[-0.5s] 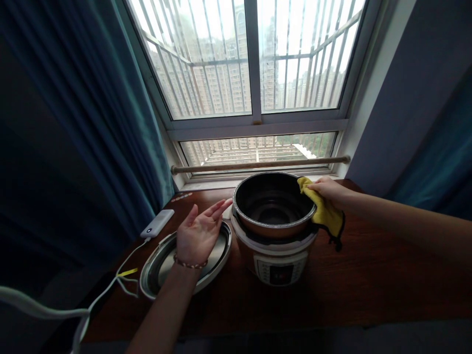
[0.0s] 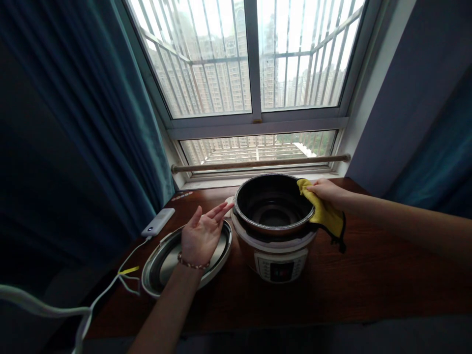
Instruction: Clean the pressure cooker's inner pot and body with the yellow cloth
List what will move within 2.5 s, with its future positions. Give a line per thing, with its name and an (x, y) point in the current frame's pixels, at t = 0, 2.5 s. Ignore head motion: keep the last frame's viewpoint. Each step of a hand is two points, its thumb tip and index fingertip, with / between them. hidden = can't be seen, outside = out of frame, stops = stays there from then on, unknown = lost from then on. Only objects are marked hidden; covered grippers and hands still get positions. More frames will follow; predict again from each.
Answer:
yellow cloth: (324, 211) (400, 277)
left hand: (204, 206)/(227, 203) (237, 287)/(235, 262)
right hand: (305, 190)/(305, 195) (426, 275)/(435, 258)

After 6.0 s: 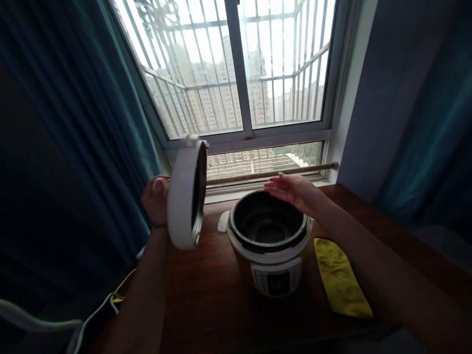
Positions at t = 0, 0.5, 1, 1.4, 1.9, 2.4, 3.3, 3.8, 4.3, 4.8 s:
pressure cooker lid: (187, 194) (256, 208) (271, 215) (270, 215) (272, 217) (272, 218) (272, 216) (268, 216) stops
left hand: (179, 182)/(181, 177) (255, 191)/(255, 180) (272, 199)/(275, 189) (275, 197)/(276, 188) (281, 197)/(278, 190) (284, 198)/(275, 194) (279, 198)/(267, 188) (232, 192)/(233, 187) (223, 211)/(229, 210) (222, 212)/(229, 211)
right hand: (280, 175)/(271, 181) (302, 167)/(296, 171) (311, 186)/(303, 183) (312, 213)/(305, 200) (313, 215)/(306, 202) (311, 206)/(303, 202) (301, 194)/(299, 190) (317, 189)/(309, 194) (313, 199)/(308, 193) (310, 198)/(304, 194)

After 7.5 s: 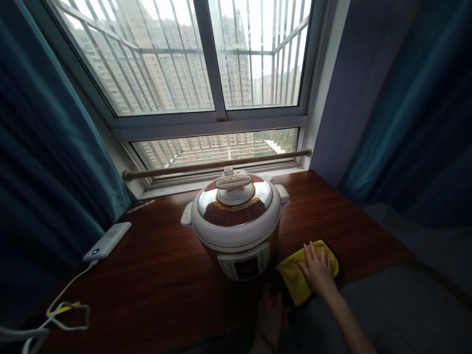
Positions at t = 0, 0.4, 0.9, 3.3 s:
yellow cloth: (308, 271) (312, 266) (338, 258) (329, 261)
pressure cooker lid: (235, 206) (235, 206) (235, 206) (274, 192)
pressure cooker body: (243, 258) (243, 258) (243, 258) (277, 235)
left hand: (278, 294)/(275, 285) (302, 328)/(296, 288) (241, 311)/(247, 296) (231, 183)/(235, 189)
right hand: (299, 263)/(304, 246) (295, 270)/(303, 252) (320, 259)/(329, 244) (317, 172)/(307, 176)

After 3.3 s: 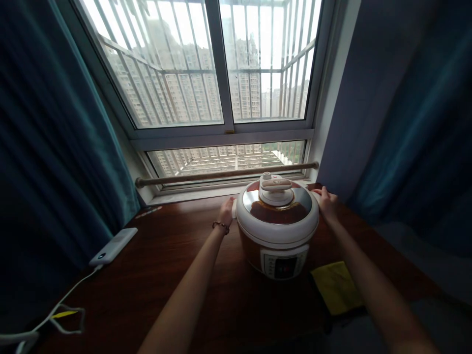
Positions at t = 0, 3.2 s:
yellow cloth: (336, 288) (347, 289)
pressure cooker lid: (277, 206) (330, 191)
pressure cooker body: (279, 253) (327, 226)
left hand: (234, 195)/(238, 201) (223, 253)/(227, 259)
right hand: (323, 187)/(313, 191) (344, 282)/(348, 262)

